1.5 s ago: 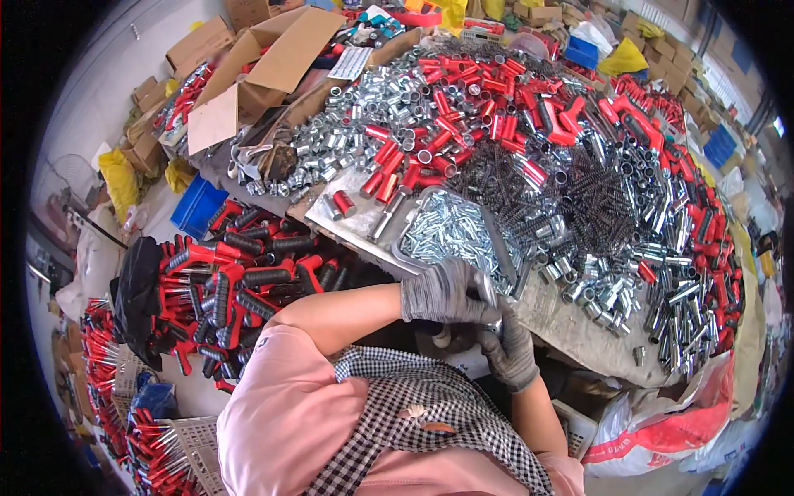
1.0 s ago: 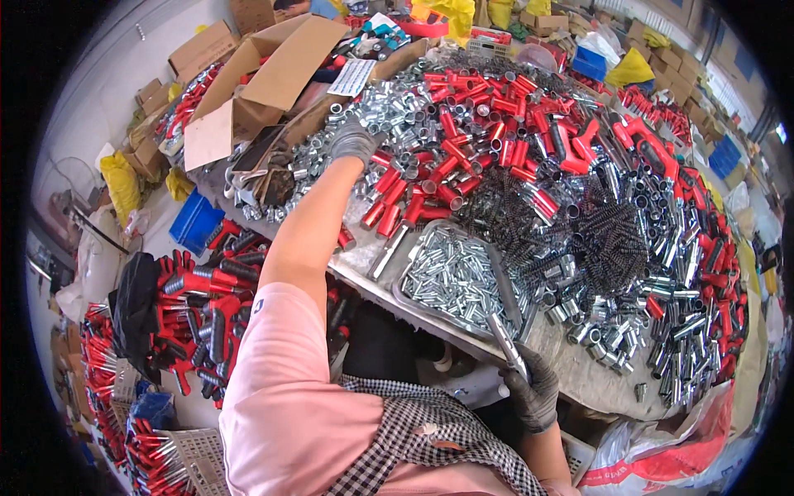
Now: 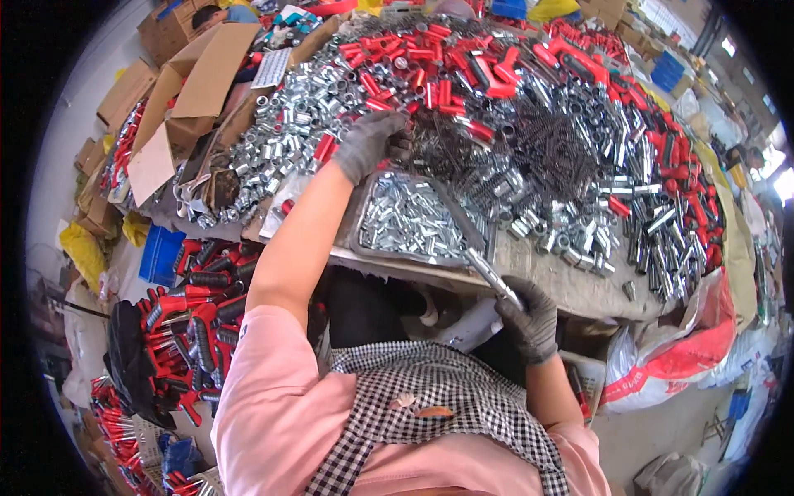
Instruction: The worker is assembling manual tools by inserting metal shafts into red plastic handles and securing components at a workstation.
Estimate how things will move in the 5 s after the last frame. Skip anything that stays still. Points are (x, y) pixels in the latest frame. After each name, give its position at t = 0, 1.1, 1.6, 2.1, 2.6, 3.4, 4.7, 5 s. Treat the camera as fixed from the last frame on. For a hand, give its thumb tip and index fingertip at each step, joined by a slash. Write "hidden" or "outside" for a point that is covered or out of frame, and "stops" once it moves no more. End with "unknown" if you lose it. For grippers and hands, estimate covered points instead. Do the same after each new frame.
slim steel shaft with dark end: (495, 280) (479, 313) (463, 295) (465, 303) (477, 327) hidden hidden hidden
chrome outer tube: hidden hidden (343, 201) (386, 282) (428, 314) (459, 300) (460, 313) (468, 312)
left hand: (402, 125)/(408, 127) (377, 247)/(362, 217) (345, 219)/(332, 207) (343, 260)/(354, 250) (404, 305)/(412, 297) (452, 255)/(451, 241) (446, 284)/(446, 287) (450, 296)/(450, 295)
right hand: (502, 301)/(503, 283) (483, 341)/(488, 317) (470, 317)/(475, 295) (476, 322)/(480, 301) (463, 344)/(470, 316) (467, 330)/(469, 302) (459, 333)/(468, 293) (462, 333)/(474, 299)

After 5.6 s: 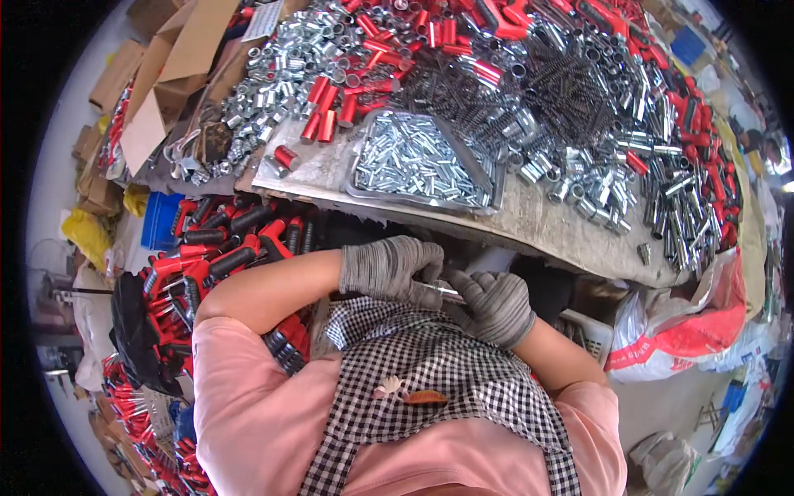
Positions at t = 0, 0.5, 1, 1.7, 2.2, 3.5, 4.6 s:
slim steel shaft with dark end: hidden hidden hidden (458, 319) (402, 342) hidden hidden
chrome outer tube: (440, 293) (444, 290) (455, 258) (439, 271) (397, 304) hidden hidden
red metal sleeve: (328, 126) (328, 126) (341, 128) (407, 237) (369, 267) (416, 200) (399, 188)
red and black pistol-grip handle: (499, 19) (499, 19) (499, 19) (499, 19) (499, 19) (499, 19) (525, 20)
left hand: (432, 306)/(425, 281) (433, 306)/(427, 271) (353, 136)/(327, 115) (417, 250)/(416, 209) (386, 268)/(398, 232) (436, 221)/(425, 203) (423, 221)/(412, 215)
right hand: (453, 307)/(455, 273) (465, 309)/(460, 263) (479, 300)/(472, 265) (452, 301)/(429, 277) (422, 266)/(414, 255) (484, 162)/(433, 108) (548, 43)/(547, 39)

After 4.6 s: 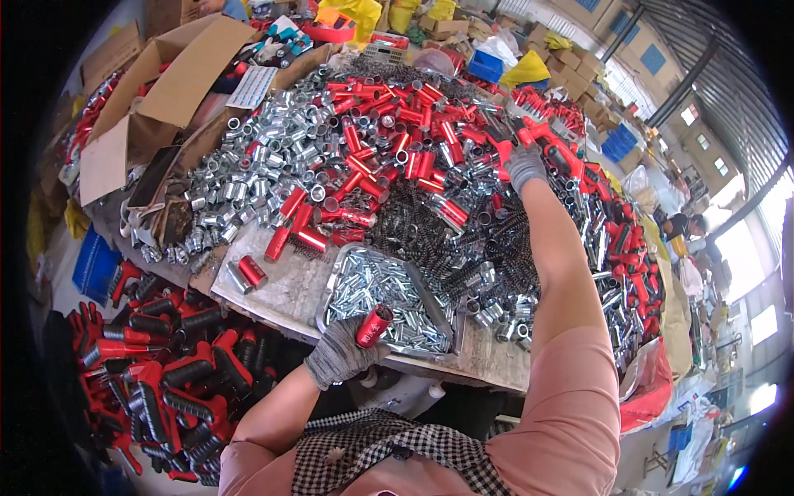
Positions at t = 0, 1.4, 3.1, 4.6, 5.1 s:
chrome outer tube: hidden hidden (348, 376) (379, 383) (389, 404)
red metal sleeve: (373, 326) (421, 428) (417, 408) (341, 424) hidden
red and black pistol-grip handle: (501, 146) (471, 433) (456, 427) (325, 437) hidden
left hand: (388, 354)/(373, 344) (399, 440)/(395, 424) (391, 405)/(394, 388) (386, 402)/(396, 389) (391, 417)/(407, 401)
right hand: (515, 170)/(513, 164) (463, 442)/(453, 426) (448, 436)/(442, 417) (455, 350)/(456, 336) (495, 352)/(500, 345)

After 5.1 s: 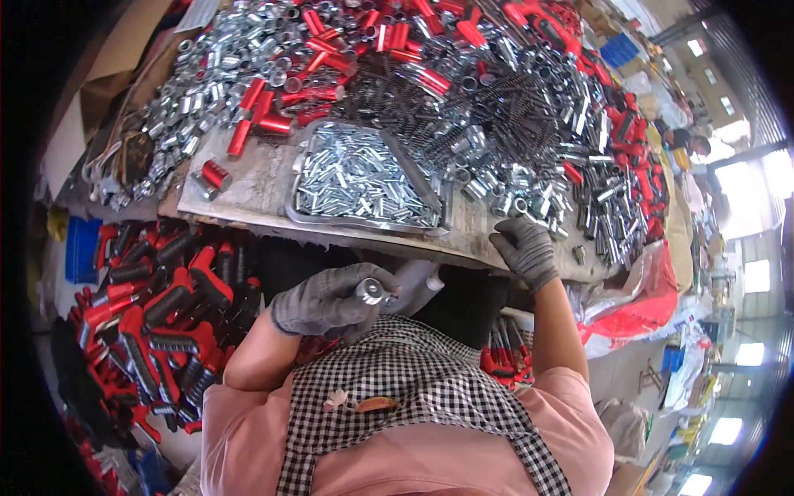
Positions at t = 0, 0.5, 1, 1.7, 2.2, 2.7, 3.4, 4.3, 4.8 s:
chrome outer tube: (368, 293) (365, 279) (362, 273) (361, 297) (399, 303) (391, 284) (399, 316) (385, 320) (393, 329)
small steel nozzle tube: hidden hidden (383, 106) (425, 174) (445, 283) (412, 276) (418, 306) (410, 302) (434, 309)
chrome end cap: hidden hidden hidden hidden hidden hidden (484, 178) (415, 305) (434, 314)
left hand: (371, 308)/(391, 289) (380, 291)/(391, 275) (379, 286)/(385, 272) (381, 309)/(387, 285) (412, 321)/(416, 297) (402, 301)/(415, 271) (402, 338)/(419, 311) (401, 338)/(400, 312) (400, 345)/(403, 320)
right hand: (491, 237)/(497, 230) (385, 100)/(389, 94) (390, 114)/(389, 96) (427, 165)/(419, 162) (434, 303)/(431, 279) (422, 292)/(397, 220) (480, 193)/(479, 179) (420, 331)/(384, 293) (423, 333)/(402, 284)

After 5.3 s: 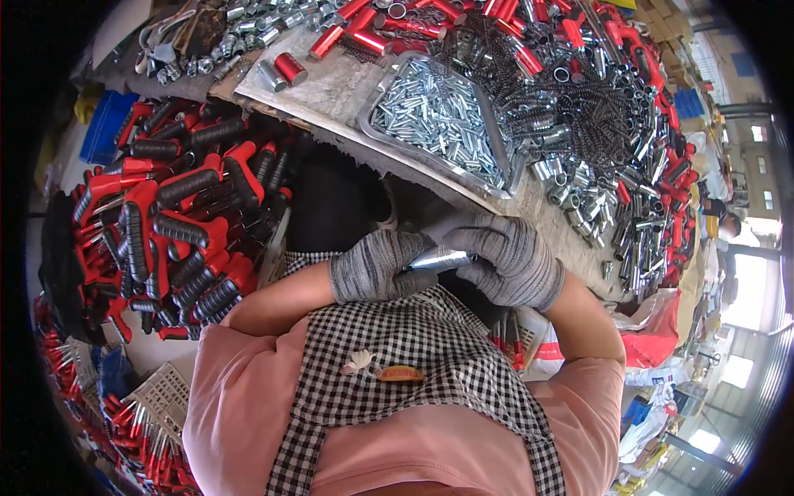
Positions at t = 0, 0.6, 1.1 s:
chrome outer tube: (429, 260) (401, 271) (405, 245)
small steel nozzle tube: (462, 257) (441, 266) (443, 242)
chrome end cap: (462, 258) (437, 265) (434, 242)
left hand: (428, 282)/(442, 258) (395, 262)/(411, 235) (399, 276)/(424, 240)
right hand: (459, 275)/(449, 240) (419, 315)/(382, 268) (398, 285)/(380, 230)

